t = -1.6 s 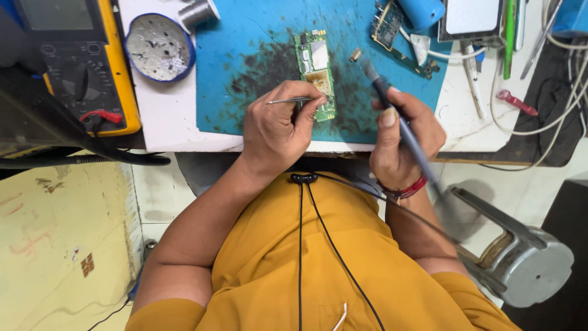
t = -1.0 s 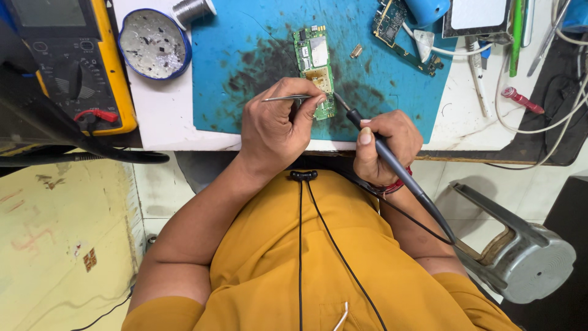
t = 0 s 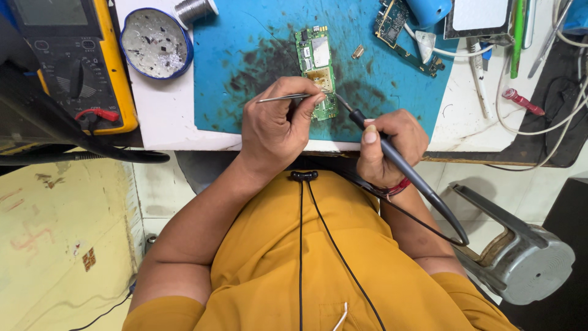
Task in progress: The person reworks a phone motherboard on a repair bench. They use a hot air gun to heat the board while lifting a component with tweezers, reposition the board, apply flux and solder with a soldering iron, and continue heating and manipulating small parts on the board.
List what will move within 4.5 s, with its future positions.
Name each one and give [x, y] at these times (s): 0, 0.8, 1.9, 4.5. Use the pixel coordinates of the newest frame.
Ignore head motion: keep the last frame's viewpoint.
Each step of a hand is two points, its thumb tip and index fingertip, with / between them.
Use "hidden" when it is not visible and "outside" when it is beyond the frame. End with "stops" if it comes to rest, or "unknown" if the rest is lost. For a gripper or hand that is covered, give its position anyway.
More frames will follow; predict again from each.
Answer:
metal tweezers: [292, 97] [293, 96] [247, 90] [255, 158]
left hand: [322, 94]/[313, 90] [321, 93]/[313, 90] [287, 87]/[276, 81] [281, 165]/[280, 147]
right hand: [370, 125]/[376, 128] [369, 123]/[375, 126] [381, 121]/[387, 127] [198, 96]/[195, 31]

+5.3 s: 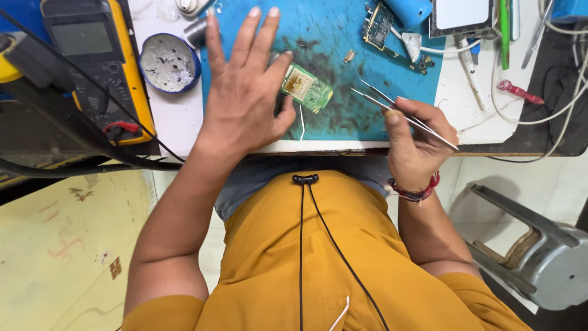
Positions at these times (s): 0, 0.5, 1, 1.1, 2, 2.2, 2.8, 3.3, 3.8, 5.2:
metal tweezers: [404, 115] [383, 118] [359, 136] [359, 138] [350, 141] [350, 139] [350, 139] [346, 137] [347, 130] [353, 117]
black and yellow hot air gun: [28, 81] [28, 81] [28, 81] [28, 81] [28, 81] [28, 81] [28, 81] [28, 81] [28, 81] [30, 121]
left hand: [287, 99]/[287, 59] [228, 108]/[206, 90] [244, 103]/[237, 85] [247, 104]/[240, 86] [273, 102]/[279, 88] [275, 103]/[282, 87] [277, 103]/[285, 79] [278, 102]/[286, 76] [279, 103]/[285, 76] [35, 145]/[68, 109]
right hand: [396, 112]/[403, 103] [369, 112]/[383, 105] [347, 128]/[349, 115] [344, 132]/[346, 120] [340, 134]/[339, 129] [339, 135]/[339, 127] [340, 134]/[339, 126] [338, 133]/[337, 127] [347, 128]/[339, 122] [344, 115]/[343, 111]

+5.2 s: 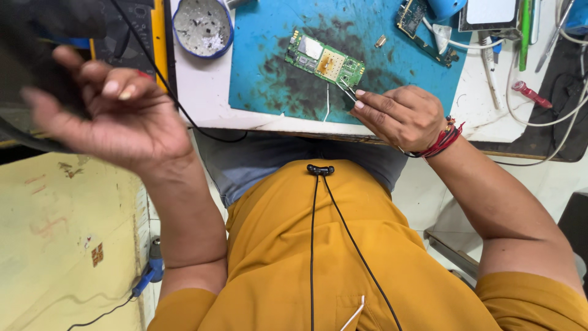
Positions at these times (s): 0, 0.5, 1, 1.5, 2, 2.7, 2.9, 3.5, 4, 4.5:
black and yellow hot air gun: [41, 74] [43, 140] [241, 111] [290, 58] [295, 60] [295, 65] [294, 64] [290, 67] [285, 66] [281, 63]
left hand: [36, 105]/[77, 70] outside [268, 109]/[246, 109] [340, 31]/[305, 70] [342, 37]/[311, 71] [341, 39]/[312, 69] [340, 38]/[310, 71] [337, 39]/[307, 73] [331, 38]/[299, 74] [324, 34]/[296, 72]
right hand: [358, 108]/[359, 102] [354, 113]/[355, 106] [355, 113]/[353, 106] [353, 116]/[349, 106] [354, 118]/[348, 107] [355, 120]/[347, 107] [354, 120]/[348, 108] [351, 119]/[349, 108] [349, 119]/[350, 108] [346, 117]/[352, 107]

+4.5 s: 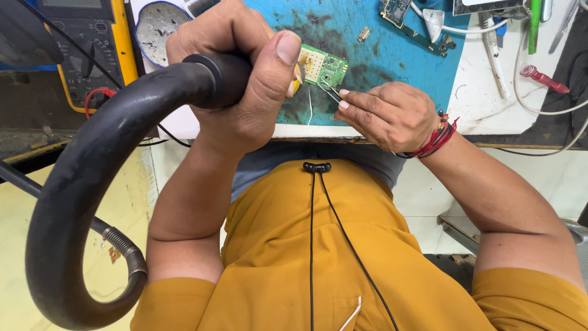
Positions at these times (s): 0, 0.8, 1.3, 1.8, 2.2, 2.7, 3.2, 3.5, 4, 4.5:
black and yellow hot air gun: [237, 79] [258, 84] [259, 82] [260, 76] [262, 74] [263, 69] [262, 63] [264, 57] [269, 48] [254, 39]
left hand: [291, 36]/[268, 78] [312, 46]/[285, 78] [315, 44]/[289, 79] [317, 38]/[286, 75] [318, 36]/[288, 71] [321, 33]/[290, 70] [322, 23]/[296, 64] [324, 19]/[300, 62] [327, 7]/[306, 49] outside/[300, 40]

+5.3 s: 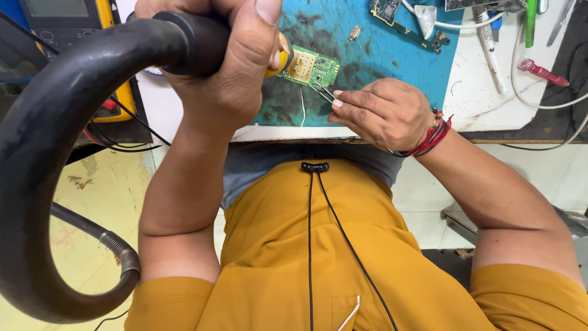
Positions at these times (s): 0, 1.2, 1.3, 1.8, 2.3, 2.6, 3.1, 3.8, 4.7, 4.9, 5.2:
black and yellow hot air gun: [211, 46] [216, 77] [218, 77] [234, 83] [243, 85] [247, 85] [252, 86] [253, 86] [248, 78] stops
left hand: outside/[262, 44] [273, 34]/[254, 78] [276, 35]/[257, 79] [290, 41]/[264, 83] [300, 45]/[270, 85] [303, 46]/[272, 86] [310, 48]/[277, 85] [311, 48]/[277, 85] [309, 39]/[280, 80] [309, 39]/[281, 79] [309, 35]/[284, 77]

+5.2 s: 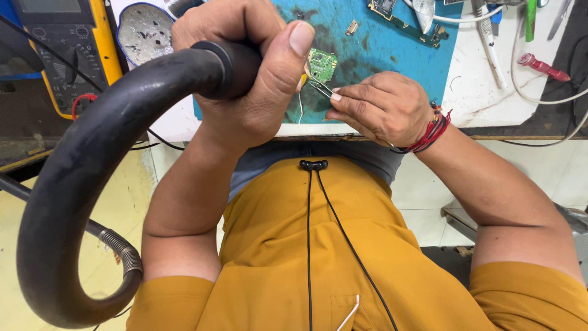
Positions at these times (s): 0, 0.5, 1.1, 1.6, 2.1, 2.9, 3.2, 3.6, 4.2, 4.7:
black and yellow hot air gun: [244, 70] [246, 64] [247, 62] [249, 57] [246, 48] [245, 38] [243, 34] [250, 35] [232, 32] [235, 74]
left hand: [305, 29]/[280, 73] [305, 23]/[282, 70] [307, 22]/[282, 67] [310, 14]/[285, 64] [308, 3]/[285, 57] [309, 1]/[290, 45] outside/[292, 32] [311, 1]/[296, 27] outside/[293, 21] [299, 33]/[269, 79]

